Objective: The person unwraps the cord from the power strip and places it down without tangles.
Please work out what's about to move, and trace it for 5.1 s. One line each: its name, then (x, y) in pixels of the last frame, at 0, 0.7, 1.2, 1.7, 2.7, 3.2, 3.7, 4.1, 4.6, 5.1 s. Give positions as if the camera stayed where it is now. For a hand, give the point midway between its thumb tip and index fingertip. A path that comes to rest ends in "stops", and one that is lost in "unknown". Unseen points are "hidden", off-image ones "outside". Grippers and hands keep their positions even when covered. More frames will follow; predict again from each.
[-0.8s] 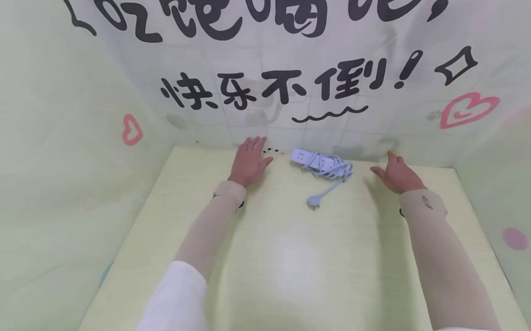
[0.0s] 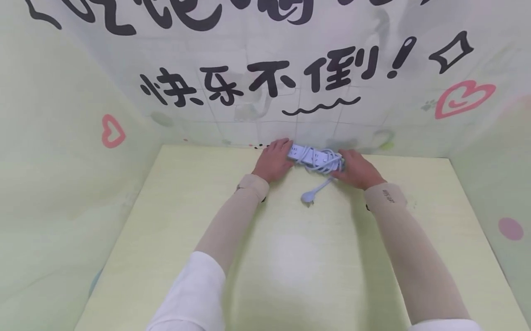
white power strip with cord: (315, 158) (314, 164) (307, 163) (303, 157) (300, 151) (292, 150) (296, 158) (286, 148) (266, 137) (278, 151)
left hand: (285, 151) (286, 159) (278, 161) (276, 157) (274, 156) (265, 156) (269, 162) (258, 156) (241, 150) (251, 160)
right hand: (328, 163) (326, 164) (323, 164) (333, 158) (320, 178) (335, 175) (348, 149) (342, 172) (360, 190) (360, 191)

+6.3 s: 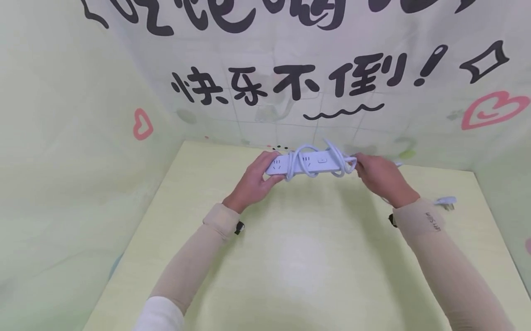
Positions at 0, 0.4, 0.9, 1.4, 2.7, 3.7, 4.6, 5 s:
white power strip with cord: (304, 163) (310, 171) (302, 158) (305, 166) (308, 173) (296, 155) (312, 195) (304, 179)
left hand: (276, 166) (282, 174) (276, 164) (278, 170) (280, 175) (271, 161) (284, 191) (277, 180)
right hand: (345, 163) (351, 153) (338, 215) (365, 199) (326, 174) (328, 198) (371, 135) (359, 166)

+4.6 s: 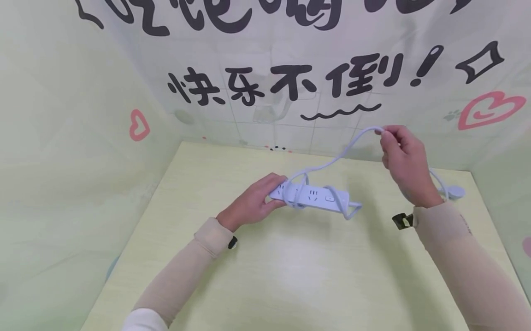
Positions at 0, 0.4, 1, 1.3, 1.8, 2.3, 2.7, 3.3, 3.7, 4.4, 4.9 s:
white power strip with cord: (309, 196) (301, 179) (290, 160) (296, 168) (297, 168) (297, 167) (297, 176) (299, 190) (295, 173) (291, 160) (296, 185)
left hand: (281, 192) (274, 180) (264, 166) (270, 172) (271, 172) (271, 171) (270, 179) (274, 190) (270, 178) (264, 168) (271, 184)
right hand: (368, 135) (356, 166) (329, 214) (337, 205) (333, 204) (293, 186) (307, 174) (326, 159) (313, 196) (315, 206) (340, 161)

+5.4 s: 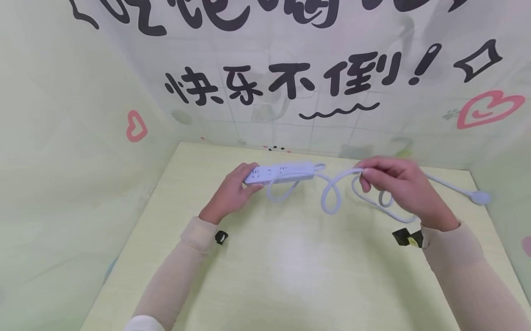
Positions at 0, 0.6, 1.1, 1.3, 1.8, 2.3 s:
white power strip with cord: (280, 173) (250, 160) (255, 164) (255, 168) (260, 175) hidden
left hand: (255, 176) (227, 168) (233, 174) (234, 178) (238, 186) unknown
right hand: (351, 174) (326, 211) (339, 211) (341, 219) (342, 240) unknown

